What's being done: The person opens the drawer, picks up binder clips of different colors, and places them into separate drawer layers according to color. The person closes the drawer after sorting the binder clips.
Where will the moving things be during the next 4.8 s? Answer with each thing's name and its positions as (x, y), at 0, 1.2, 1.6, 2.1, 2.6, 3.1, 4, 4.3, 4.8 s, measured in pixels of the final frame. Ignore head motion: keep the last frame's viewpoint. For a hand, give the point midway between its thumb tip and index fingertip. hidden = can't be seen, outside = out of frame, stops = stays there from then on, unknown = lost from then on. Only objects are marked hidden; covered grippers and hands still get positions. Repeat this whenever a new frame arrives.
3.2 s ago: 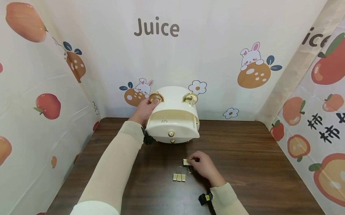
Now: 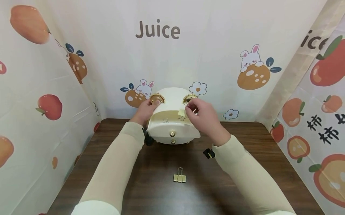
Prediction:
yellow binder clip: (182, 113) (171, 120) (166, 121) stops
right hand: (187, 109) (176, 118) (168, 118) (169, 116) (178, 114) (184, 134) (178, 160) (176, 163) (180, 177)

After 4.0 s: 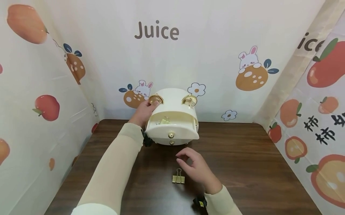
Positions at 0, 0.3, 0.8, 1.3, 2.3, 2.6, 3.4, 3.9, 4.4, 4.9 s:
yellow binder clip: (178, 179) (178, 179) (178, 179) (178, 179) (177, 171) (178, 166) (184, 149) (184, 126) (182, 117) (179, 122)
right hand: (177, 160) (175, 164) (179, 177) (180, 178) (179, 168) (180, 165) (187, 146) (188, 124) (187, 114) (183, 121)

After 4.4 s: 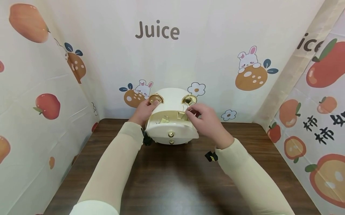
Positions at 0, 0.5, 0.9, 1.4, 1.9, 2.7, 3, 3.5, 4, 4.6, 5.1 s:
yellow binder clip: (182, 116) (179, 121) stops
right hand: (187, 113) (183, 121) (181, 123) (180, 125) (178, 122) (179, 128) (171, 142) (165, 147) (162, 142) (167, 135) (170, 133)

